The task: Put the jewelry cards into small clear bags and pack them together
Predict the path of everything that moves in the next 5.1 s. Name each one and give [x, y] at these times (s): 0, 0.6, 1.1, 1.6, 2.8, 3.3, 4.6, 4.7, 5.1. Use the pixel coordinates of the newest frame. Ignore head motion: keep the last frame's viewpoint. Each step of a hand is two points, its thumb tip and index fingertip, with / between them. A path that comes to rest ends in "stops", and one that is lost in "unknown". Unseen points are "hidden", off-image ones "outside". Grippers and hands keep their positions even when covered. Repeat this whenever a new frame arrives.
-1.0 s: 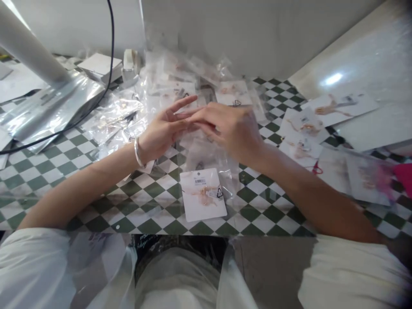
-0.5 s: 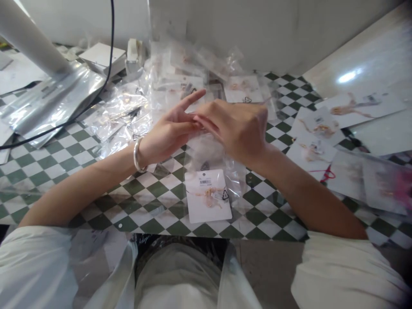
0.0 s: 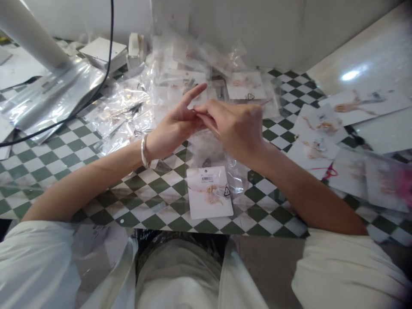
jewelry card in clear bag: [210, 185] [209, 186] [212, 183] [221, 176] [218, 169] [219, 171] [221, 171] [222, 173] [218, 173]
left hand: [204, 123]/[205, 83] [206, 121]/[202, 77] [199, 121]/[197, 80] [206, 115]/[219, 65] [180, 67]/[206, 48] [211, 134]/[215, 116] [205, 125]/[217, 124] [199, 145]/[215, 149] [190, 174]/[204, 179]
right hand: [198, 107]/[198, 115] [208, 106]/[206, 110] [308, 20]/[318, 35] [400, 26]/[402, 38] [239, 108]/[236, 115] [243, 130]/[228, 122] [268, 136]/[260, 127] [265, 156]/[255, 150] [252, 177]/[237, 176]

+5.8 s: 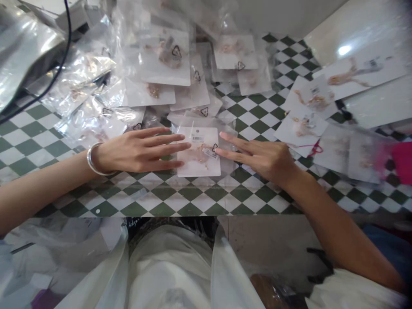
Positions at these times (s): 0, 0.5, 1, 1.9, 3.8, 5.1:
jewelry card in clear bag: [200, 151] [200, 151] [214, 150] [223, 28] stops
small clear bag: hidden hidden hidden [204, 144] [232, 197] [166, 157]
left hand: [165, 158]/[186, 165] [171, 190]/[194, 178] [186, 164]/[211, 154] [169, 32]/outside [194, 186]/[230, 161] [155, 123]/[141, 101]
right hand: [245, 148]/[216, 151] [234, 172]/[207, 172] [260, 125]/[239, 121] outside unknown

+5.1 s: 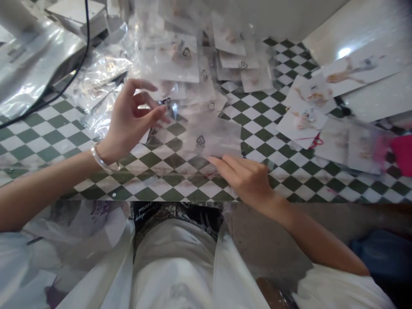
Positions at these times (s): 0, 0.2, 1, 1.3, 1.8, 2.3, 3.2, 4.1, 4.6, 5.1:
small clear bag: [180, 142] [177, 162] [214, 190] [220, 178] [222, 173] [218, 154] [211, 169] [204, 157] [200, 152] [200, 148]
white jewelry card: [302, 121] [302, 121] [302, 121] [302, 121] [302, 121] [302, 121] [302, 121] [311, 121] [273, 114] [220, 103]
left hand: [171, 113]/[159, 94] [150, 148]/[137, 109] [212, 137]/[228, 123] [237, 157]/[247, 127] [225, 149]/[237, 119] [204, 134]/[215, 122] [194, 124]/[210, 120] [184, 127]/[212, 100] [186, 130]/[217, 102] [189, 127]/[219, 95]
right hand: [220, 160]/[215, 158] [215, 181]/[212, 170] [296, 231]/[246, 206] [317, 170]/[271, 169] [267, 146]/[262, 137] [231, 120]/[226, 113] unknown

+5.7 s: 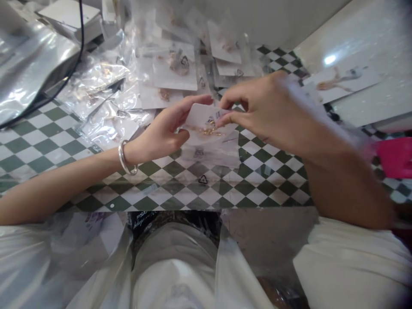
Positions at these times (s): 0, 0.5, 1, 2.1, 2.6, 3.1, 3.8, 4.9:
small clear bag: [196, 156] [187, 149] [185, 132] [211, 135] [214, 163] [217, 189] [209, 173] [205, 159]
white jewelry card: [206, 125] [202, 119] [203, 105] [209, 113] [206, 164] [204, 209] [206, 190] [202, 173]
left hand: [188, 134]/[216, 98] [183, 131]/[217, 87] [213, 84]/[240, 74] [197, 82]/[223, 63] unknown
right hand: [216, 121]/[217, 118] [213, 115]/[209, 116] [205, 111]/[215, 110] [254, 122]/[257, 119] unknown

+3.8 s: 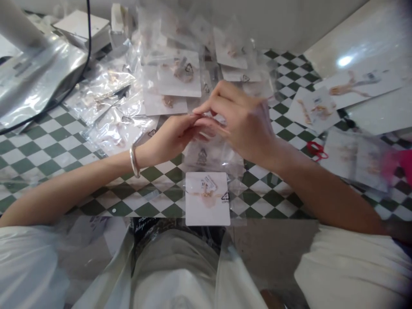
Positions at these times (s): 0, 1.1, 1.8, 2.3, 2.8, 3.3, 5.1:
small clear bag: [210, 182] [207, 167] [205, 164] [210, 159] [207, 156] stops
white jewelry card: [207, 199] [203, 182] [202, 179] [206, 172] [204, 163] [204, 164] [202, 161]
left hand: [206, 128]/[218, 133] [199, 107]/[207, 104] [196, 108]/[201, 97] [189, 147]/[191, 115] [193, 133]/[199, 105] [199, 134]/[201, 108] [195, 132]/[214, 128]
right hand: [191, 116]/[196, 113] [311, 117]/[313, 109] [225, 101]/[229, 106] [245, 93]/[234, 101] [243, 115]/[227, 119] [235, 112]/[235, 119] [244, 142]/[242, 139]

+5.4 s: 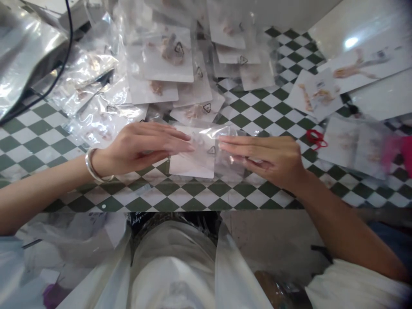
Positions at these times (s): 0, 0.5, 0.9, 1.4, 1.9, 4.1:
small clear bag: [220, 153] [220, 153] [220, 153] [220, 153] [220, 153] [291, 48]
left hand: [174, 153]/[198, 153] [169, 152]/[183, 156] [166, 156]/[183, 160] [156, 149]/[185, 163] [176, 123]/[180, 122] [216, 134]/[223, 108]
right hand: [231, 159]/[220, 153] [240, 161]/[220, 162] [237, 164]/[213, 165] [242, 158]/[218, 156] [217, 127]/[217, 122] unknown

